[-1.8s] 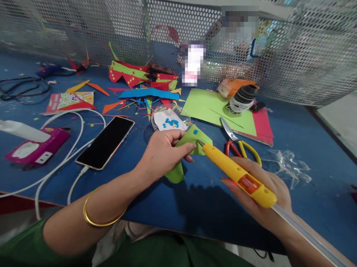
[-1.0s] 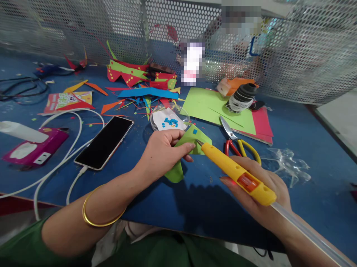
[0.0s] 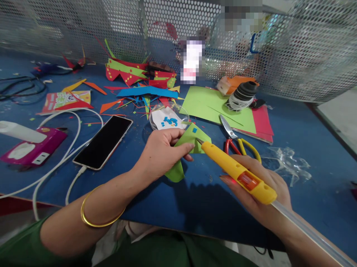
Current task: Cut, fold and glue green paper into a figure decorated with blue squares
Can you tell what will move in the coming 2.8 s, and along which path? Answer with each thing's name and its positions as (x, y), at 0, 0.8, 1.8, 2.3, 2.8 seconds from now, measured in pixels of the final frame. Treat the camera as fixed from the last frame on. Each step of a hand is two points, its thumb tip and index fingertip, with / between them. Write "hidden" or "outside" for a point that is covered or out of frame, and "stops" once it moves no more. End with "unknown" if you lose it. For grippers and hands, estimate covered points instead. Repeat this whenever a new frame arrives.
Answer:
yellow hot glue gun: (239, 173) (238, 172) (239, 173) (241, 173) (247, 173)

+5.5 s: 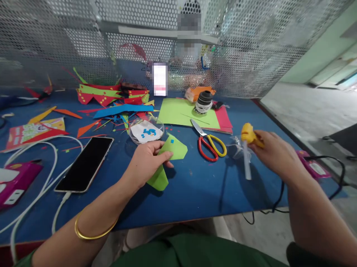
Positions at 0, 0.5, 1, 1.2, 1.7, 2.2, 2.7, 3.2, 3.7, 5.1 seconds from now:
green paper cutout: (169, 154) (175, 163) (175, 161) (176, 162) (176, 162) (174, 161) (172, 158) (164, 147) (169, 149) (168, 157)
yellow hot glue gun: (251, 136) (243, 145) stops
small blue paper square: hidden hidden hidden hidden hidden hidden (146, 118) (187, 143) (185, 146) hidden
left hand: (175, 154)/(175, 150) (178, 164)/(180, 163) (176, 164)/(179, 164) (176, 164)/(179, 164) (176, 165)/(180, 164) (175, 162)/(177, 163) (174, 159)/(177, 158) (170, 147)/(170, 143) (176, 150)/(172, 139) (176, 151)/(175, 156)
right hand: (248, 141)/(250, 133) (246, 137)/(246, 132) (147, 129)/(147, 132) (146, 130)/(148, 134) (145, 130)/(150, 134) (151, 126)/(149, 129) (150, 120)/(149, 122) (188, 144)/(190, 145) (185, 146)/(185, 146) (180, 155)/(176, 159)

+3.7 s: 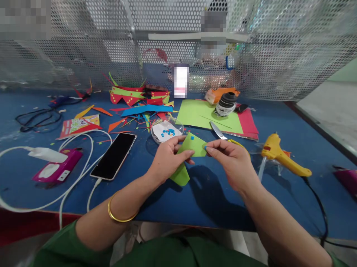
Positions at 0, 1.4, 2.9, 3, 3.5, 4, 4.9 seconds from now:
green paper cutout: (189, 149) (188, 158) (192, 150) (191, 149) (188, 153) stops
small blue paper square: (206, 148) hidden (205, 151) (203, 151) (196, 151) (194, 146) (194, 146)
left hand: (196, 152)/(191, 140) (197, 152)/(195, 157) (197, 153)/(186, 146) (197, 151)/(186, 141) (197, 149)/(192, 146) stops
right hand: (206, 148)/(206, 148) (200, 156)/(197, 161) (205, 150)/(207, 152) (204, 151)/(206, 153) (198, 149)/(200, 152) (197, 147)/(198, 150) (199, 147)/(201, 151)

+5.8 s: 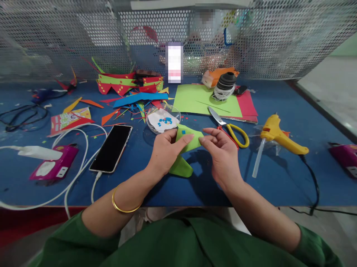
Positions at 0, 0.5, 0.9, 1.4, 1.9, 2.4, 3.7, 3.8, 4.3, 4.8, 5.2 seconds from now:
green paper cutout: (187, 145) (187, 145) (187, 145) (187, 146) (187, 142) (182, 141) (178, 139) (177, 138) (179, 137) stops
yellow hot glue gun: (277, 133) (277, 133) (277, 133) (277, 133) (277, 133) (277, 132) (231, 142) (227, 143) (222, 150) stops
small blue paper square: hidden hidden hidden hidden (190, 134) (186, 130) (181, 126) stops
left hand: (195, 135)/(191, 140) (196, 134)/(191, 138) (196, 136)/(191, 137) (195, 136)/(191, 138) (199, 140)/(196, 138) (193, 137)/(191, 139) (186, 133)/(185, 136) (185, 132)/(185, 134) (186, 132)/(186, 133) (187, 133)/(187, 134) (188, 134)/(187, 133)
right hand: (200, 137)/(206, 130) (200, 137)/(206, 131) (201, 137)/(206, 131) (201, 137)/(207, 131) (203, 135)/(208, 130) (283, 138)/(285, 127) (221, 153)/(214, 147) (215, 152)/(212, 145) (210, 155)/(212, 152) stops

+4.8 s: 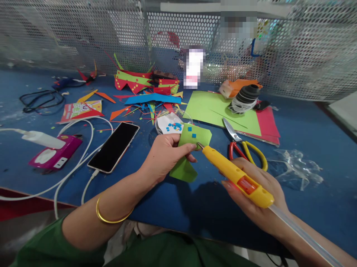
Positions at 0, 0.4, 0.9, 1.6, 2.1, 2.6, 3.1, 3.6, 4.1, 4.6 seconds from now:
yellow hot glue gun: (238, 177) (238, 175) (239, 175) (238, 174) (238, 174) (239, 174) (238, 174) (240, 175) (239, 176) (257, 145)
right hand: (224, 179)/(227, 176) (224, 177)/(228, 175) (225, 177)/(230, 176) (224, 176)/(230, 177) (223, 177)/(231, 177) (224, 178)/(232, 178) (225, 177)/(233, 178) (224, 176)/(231, 176) (225, 178)/(230, 178) (248, 152)/(245, 148)

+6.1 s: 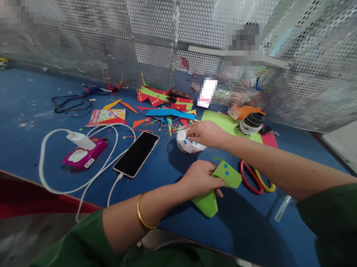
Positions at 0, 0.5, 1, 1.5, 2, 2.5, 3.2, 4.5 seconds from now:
green paper cutout: (219, 183) (222, 186) (219, 184) (225, 169) (227, 165) (238, 158) (231, 162) (233, 156)
small blue paper square: (226, 173) (230, 177) (229, 175) (233, 156) (236, 156) (250, 152) (239, 152) (239, 147)
small blue paper square: hidden hidden (185, 129) (261, 157) (251, 164) (255, 158) hidden (238, 165)
left hand: (225, 186)/(228, 185) (225, 189)/(226, 189) (225, 186)/(224, 185) (235, 169)/(235, 165) (239, 168)/(235, 165) (240, 164)/(228, 158) (241, 161)/(239, 168) (234, 162)/(235, 168)
right hand: (191, 137)/(188, 139) (186, 140)/(187, 143) (191, 134)/(189, 136) (261, 157)/(254, 157) (255, 164)/(247, 166) (258, 157)/(252, 161) (250, 170)/(241, 168) (241, 167)/(238, 169)

